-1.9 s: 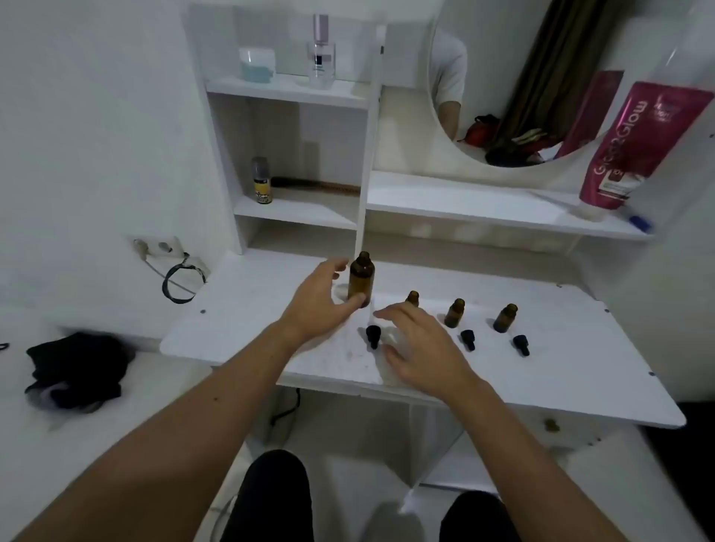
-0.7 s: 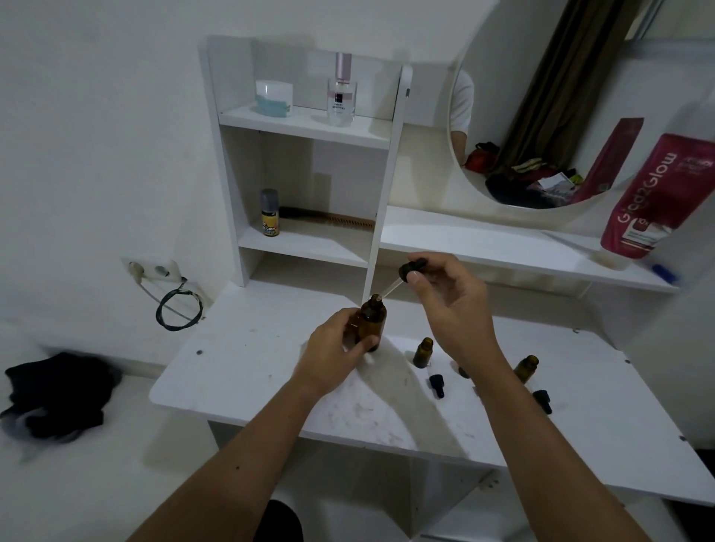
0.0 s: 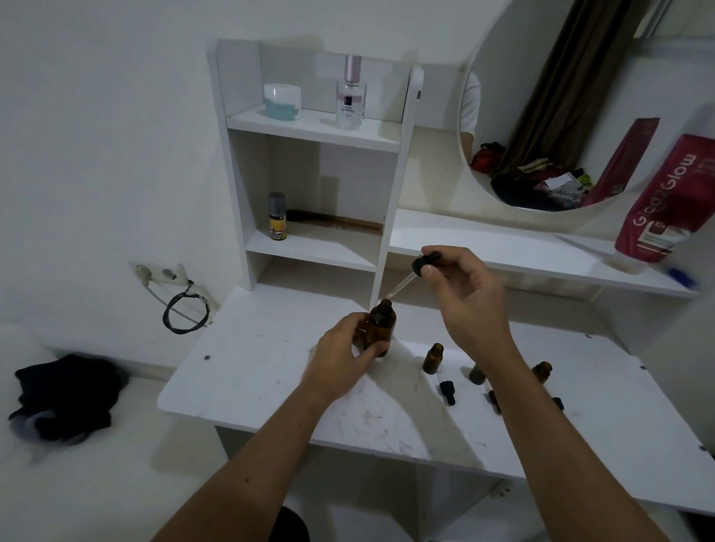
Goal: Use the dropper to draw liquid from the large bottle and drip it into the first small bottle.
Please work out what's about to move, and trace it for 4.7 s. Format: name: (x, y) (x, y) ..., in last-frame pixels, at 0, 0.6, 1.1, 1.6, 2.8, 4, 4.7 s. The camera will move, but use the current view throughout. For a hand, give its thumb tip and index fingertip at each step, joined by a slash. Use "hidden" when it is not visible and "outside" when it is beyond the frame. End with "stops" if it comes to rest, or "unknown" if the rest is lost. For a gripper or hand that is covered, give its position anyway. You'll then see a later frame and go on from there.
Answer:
large glass dropper with black cap: (421, 267) (419, 270) (386, 303) (387, 299) (469, 311) (453, 331) (463, 290)
left hand: (386, 343)/(372, 320) (385, 343)/(372, 319) (384, 343)/(373, 318) (385, 343)/(372, 319) (438, 362)/(430, 340) (437, 360)/(435, 345) (400, 361)/(392, 344)
right hand: (426, 272)/(424, 254) (423, 275)/(421, 258) (390, 297)/(385, 294) (393, 290)/(388, 287) (478, 306)/(476, 297) (462, 325)/(457, 325) (475, 285)/(472, 274)

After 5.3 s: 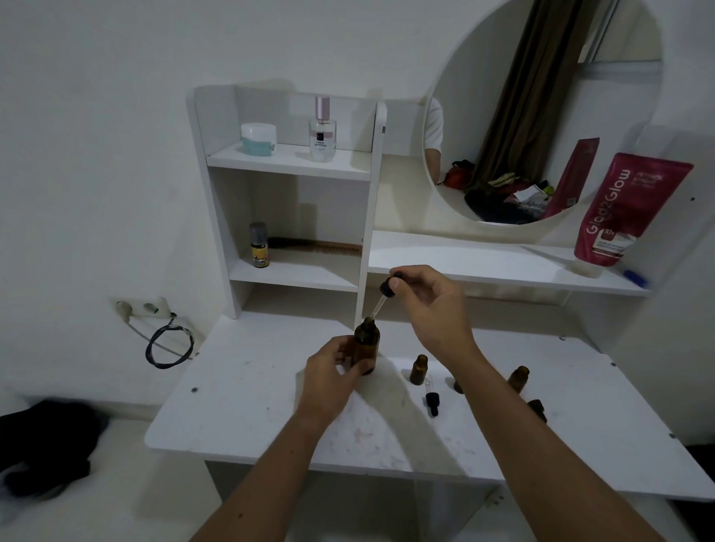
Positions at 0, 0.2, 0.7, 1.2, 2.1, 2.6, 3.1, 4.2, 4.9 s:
large glass dropper with black cap: (388, 288) (374, 308) (373, 310) (407, 285) (441, 336) (433, 344) (432, 343) (400, 281) (371, 314)
left hand: (370, 362)/(359, 340) (369, 363)/(358, 340) (369, 363)/(356, 340) (371, 371)/(346, 353) (424, 376)/(416, 358) (419, 375)/(417, 361) (420, 374)/(417, 361) (371, 364)/(348, 336) (367, 364)/(354, 342)
right hand: (398, 284)/(394, 276) (379, 300)/(377, 296) (379, 304)/(376, 299) (419, 279)/(414, 269) (449, 331)/(445, 326) (440, 336)/(436, 334) (438, 338)/(435, 338) (411, 274)/(408, 266) (374, 305)/(374, 304)

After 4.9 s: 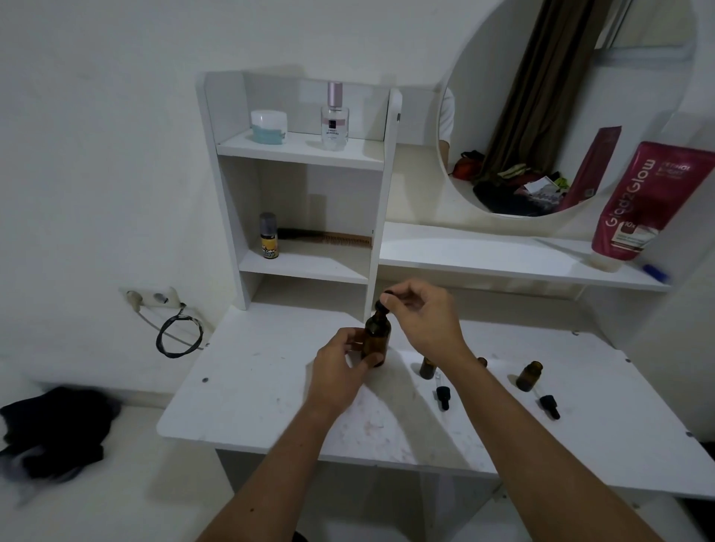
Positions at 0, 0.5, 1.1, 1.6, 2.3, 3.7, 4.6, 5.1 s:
large glass dropper with black cap: (382, 306) (393, 289) (465, 303) (465, 316) (444, 337) (418, 279) (381, 317) (382, 311)
left hand: (377, 356)/(364, 335) (378, 356)/(364, 335) (418, 382)/(397, 352) (438, 370)/(421, 341) (431, 367)/(427, 353) (384, 354)/(358, 324) (383, 347)/(369, 332) (380, 352)/(366, 331)
right hand: (386, 297)/(386, 296) (401, 282)/(399, 275) (477, 296)/(476, 287) (477, 310)/(475, 303) (451, 330)/(447, 327) (431, 273)/(429, 263) (384, 309)/(383, 298) (402, 314)/(402, 299)

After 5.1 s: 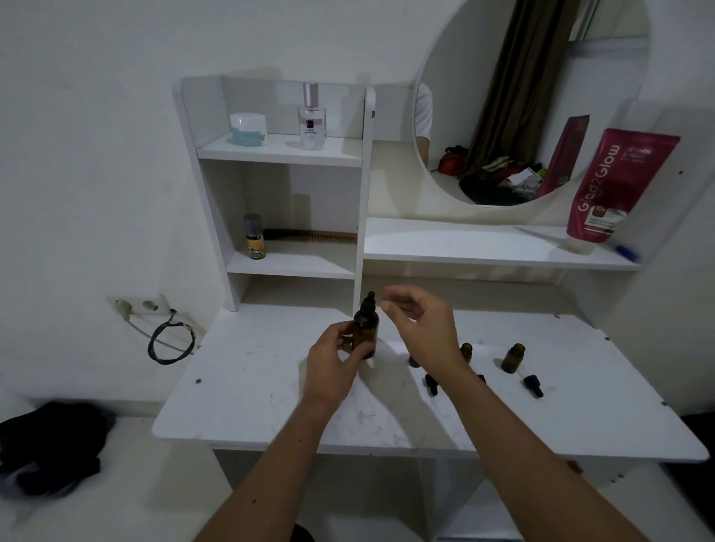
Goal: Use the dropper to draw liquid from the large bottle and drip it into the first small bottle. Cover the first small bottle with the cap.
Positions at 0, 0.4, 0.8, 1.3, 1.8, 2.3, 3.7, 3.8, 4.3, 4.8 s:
small black dropper cap: (431, 383) (431, 383) (431, 383) (440, 377) (451, 338) (431, 333) (423, 339) stops
left hand: (369, 343)/(354, 324) (372, 357)/(354, 342) (412, 366)/(399, 346) (424, 356)/(409, 335) (417, 356)/(414, 342) stops
right hand: (387, 305)/(387, 291) (434, 352)/(435, 344) (421, 387)/(434, 386) (438, 393)/(448, 392) (464, 342)/(466, 330) (441, 334)/(437, 322) (432, 345)/(423, 324) (429, 346)/(422, 327) (423, 343)/(420, 325) (430, 345)/(418, 325)

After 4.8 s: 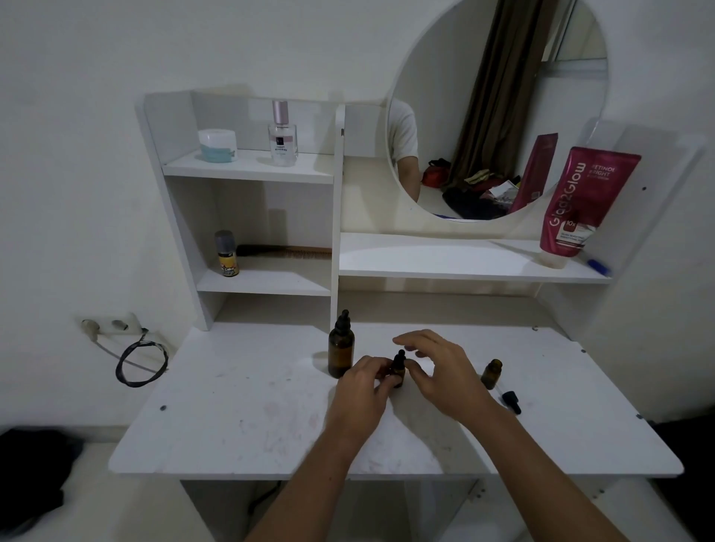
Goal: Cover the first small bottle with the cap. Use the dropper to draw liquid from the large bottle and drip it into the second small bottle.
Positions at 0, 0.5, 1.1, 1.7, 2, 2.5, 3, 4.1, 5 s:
large glass dropper with black cap: (343, 321) (343, 321) (343, 321) (343, 321) (343, 321) (342, 327) (343, 326) (474, 330) (455, 344)
left hand: (393, 375)/(394, 364) (394, 374)/(394, 364) (396, 373)/(393, 364) (383, 381)/(374, 361) (343, 375)/(324, 356) (347, 366)/(334, 345) (348, 365)/(336, 346) (451, 392)/(438, 372) (445, 376)/(441, 362)
right hand: (406, 363)/(394, 343) (406, 363)/(392, 347) (407, 364)/(397, 348) (402, 356)/(401, 332) (365, 337)/(368, 317) (345, 315)/(343, 309) (348, 315)/(342, 314) (489, 324)/(485, 313) (463, 338)/(457, 332)

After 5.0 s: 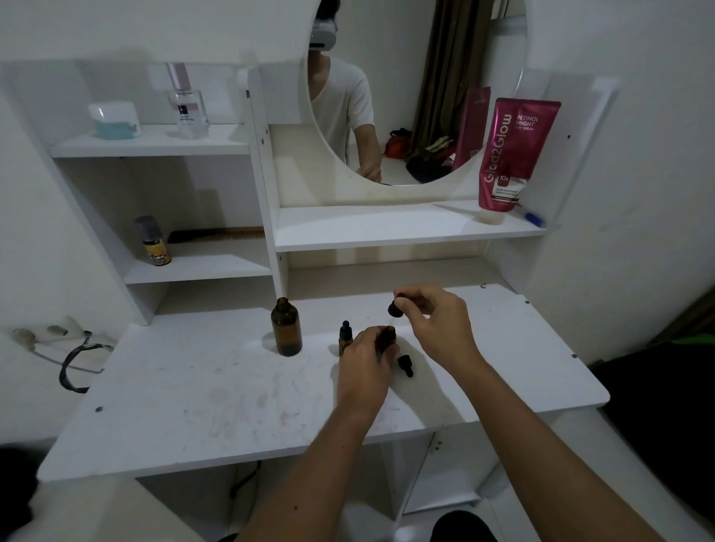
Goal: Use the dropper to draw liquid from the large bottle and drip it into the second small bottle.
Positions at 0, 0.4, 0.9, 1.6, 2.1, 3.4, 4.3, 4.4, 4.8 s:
large glass dropper with black cap: (397, 308) (397, 311) (406, 294) (312, 261) (288, 272) (318, 263) (408, 297) (404, 301) (395, 312)
left hand: (392, 341)/(388, 328) (391, 341)/(388, 328) (395, 352)/(386, 333) (305, 350)/(270, 328) (299, 338)/(280, 322) (303, 347)/(265, 324) (393, 349)/(377, 331) (394, 345)/(382, 329) (391, 342)/(389, 328)
right hand: (402, 302)/(397, 297) (403, 302)/(398, 305) (415, 288)/(411, 279) (322, 254)/(319, 241) (292, 265)/(290, 255) (325, 255)/(319, 243) (416, 292)/(413, 282) (412, 295)/(408, 286) (403, 305)/(398, 305)

